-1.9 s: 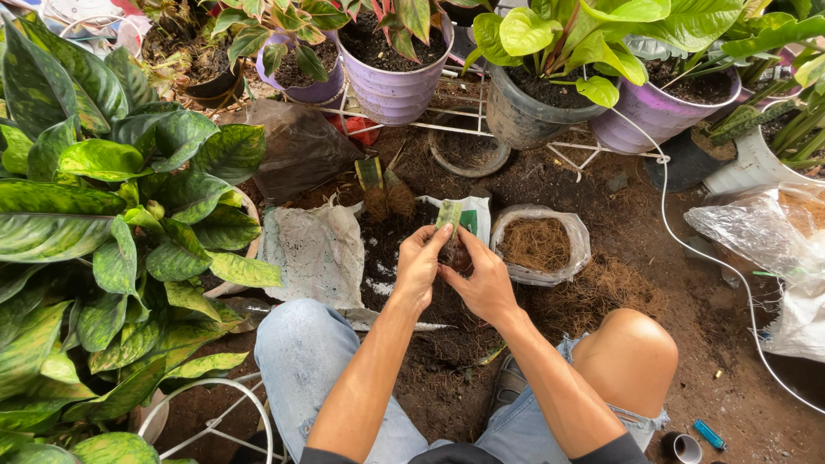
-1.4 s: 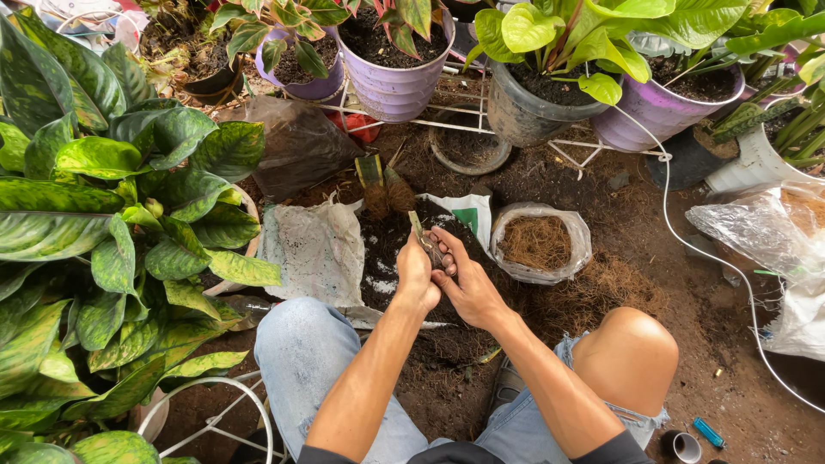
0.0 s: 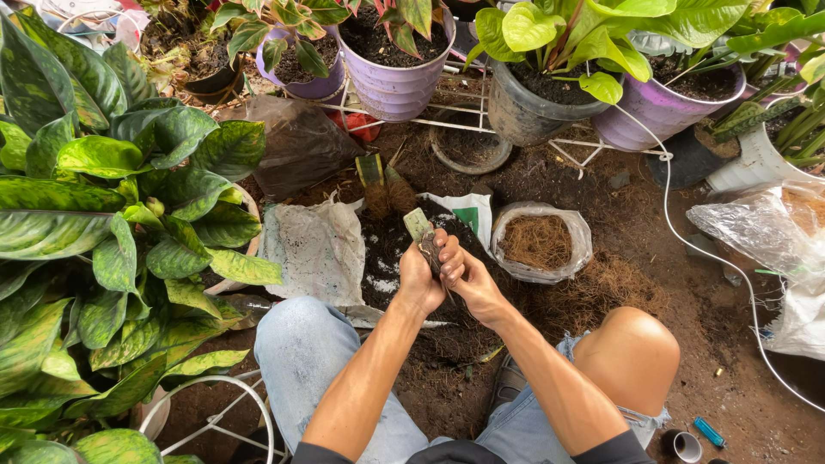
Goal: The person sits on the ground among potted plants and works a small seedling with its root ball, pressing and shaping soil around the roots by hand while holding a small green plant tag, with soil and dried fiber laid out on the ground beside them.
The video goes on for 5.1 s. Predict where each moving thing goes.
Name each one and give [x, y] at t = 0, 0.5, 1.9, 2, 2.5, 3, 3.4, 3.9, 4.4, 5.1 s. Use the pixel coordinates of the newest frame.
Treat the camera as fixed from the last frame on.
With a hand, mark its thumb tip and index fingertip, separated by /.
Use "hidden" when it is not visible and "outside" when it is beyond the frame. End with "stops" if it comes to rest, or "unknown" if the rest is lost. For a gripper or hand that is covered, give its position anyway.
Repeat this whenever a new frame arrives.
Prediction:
green leaf cutting with soil root ball: [428, 244] [432, 237] [441, 243] [443, 245] [441, 241] [435, 239] [428, 235] [428, 231] [402, 255] [398, 267]
left hand: [428, 227]/[438, 242] [414, 214]/[440, 229] [439, 223]/[453, 237] [442, 225]/[454, 239] [438, 219]/[453, 232] [432, 219]/[447, 230] [426, 217]/[441, 229] [429, 214]/[442, 230] [394, 239]/[414, 234] [397, 252]/[410, 254]
right hand: [438, 272]/[436, 256] [437, 265]/[445, 232] [440, 277]/[450, 231] [444, 284]/[452, 235] [440, 269]/[443, 267] [438, 268]/[448, 272] [431, 277]/[439, 268] [454, 245]/[455, 225] [443, 269]/[450, 246] [444, 249]/[448, 245]

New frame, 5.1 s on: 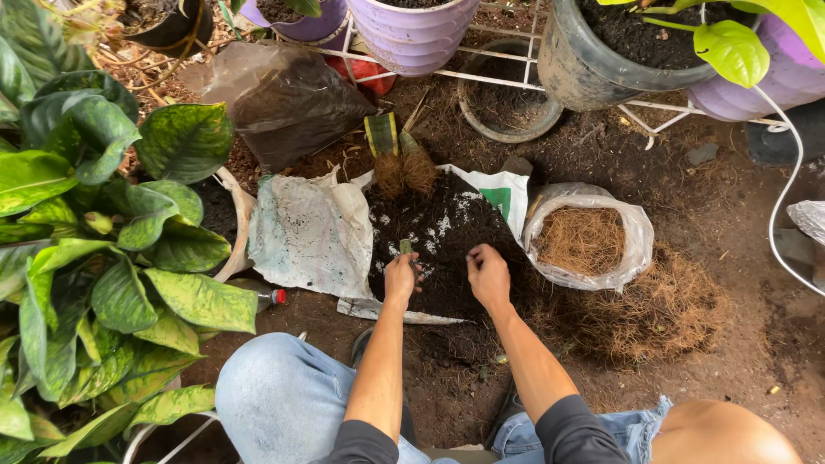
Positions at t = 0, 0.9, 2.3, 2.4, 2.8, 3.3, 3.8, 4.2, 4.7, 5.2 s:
green leaf cutting with soil root ball: [409, 260] [412, 263] [470, 263] [475, 260] stops
left hand: [408, 244]/[423, 245] [414, 247]/[418, 248] [449, 252]/[475, 254] [452, 248]/[479, 249] [454, 250]/[481, 247] [453, 249]/[477, 243] [456, 251]/[479, 244] [458, 254]/[483, 248] [455, 251]/[480, 249] [454, 252]/[474, 243]
right hand: [463, 247]/[468, 242] [442, 283]/[447, 255] [487, 291]/[497, 266] [490, 294]/[496, 266] [488, 285]/[487, 263] [484, 295]/[488, 266] [483, 296]/[495, 256] [480, 295]/[491, 261] [478, 287]/[476, 276] [472, 303]/[470, 279]

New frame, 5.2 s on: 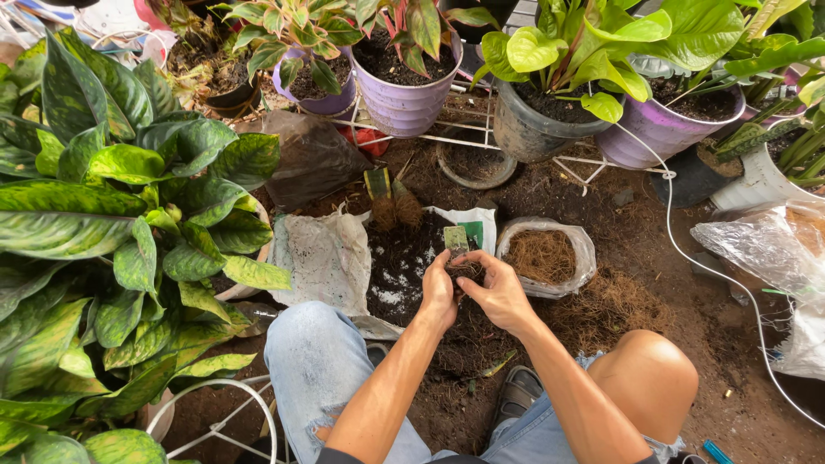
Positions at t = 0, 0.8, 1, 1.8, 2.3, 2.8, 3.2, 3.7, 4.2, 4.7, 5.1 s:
green leaf cutting with soil root ball: [462, 258] [460, 255] [460, 255] [454, 252] [453, 253] [452, 253] [446, 253] [444, 254] [451, 256] [442, 254] [454, 259]
left hand: [442, 256]/[458, 251] [440, 250]/[455, 246] [438, 254]/[445, 247] [437, 252]/[454, 248] [436, 249]/[455, 248] [434, 249]/[453, 247] [426, 240]/[454, 246] [417, 238]/[447, 255] [422, 236]/[457, 248] [416, 237]/[450, 250] [418, 244]/[459, 253]
right hand: [459, 282]/[457, 265] [468, 269]/[465, 260] [462, 273]/[457, 262] [472, 279]/[465, 263] [473, 272]/[463, 254] [489, 272]/[470, 250] [508, 246]/[494, 246] [506, 246]/[492, 254] [501, 249]/[486, 254] [498, 250]/[484, 254] [482, 253]/[472, 245]

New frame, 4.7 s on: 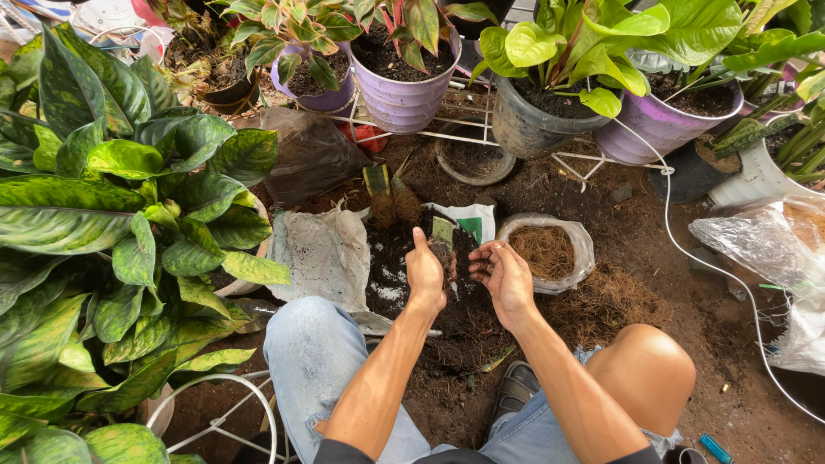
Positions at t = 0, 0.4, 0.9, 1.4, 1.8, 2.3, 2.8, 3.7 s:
green leaf cutting with soil root ball: [441, 250] [453, 254] [477, 259] [487, 259] [494, 253] [475, 268] [479, 264] [478, 256]
left hand: [415, 233]/[449, 245] [416, 240]/[458, 249] [445, 252]/[468, 242] [428, 257]/[430, 239] [428, 251]/[438, 240] [461, 259]/[455, 236] [469, 261]/[465, 240] [426, 245]/[441, 235]
right hand: [497, 246]/[483, 250] [481, 249]/[471, 241] [466, 256]/[468, 235] [474, 250]/[467, 239] [483, 246]/[478, 245] [472, 268]/[454, 266] [475, 261]/[457, 254] [490, 244]/[476, 235]

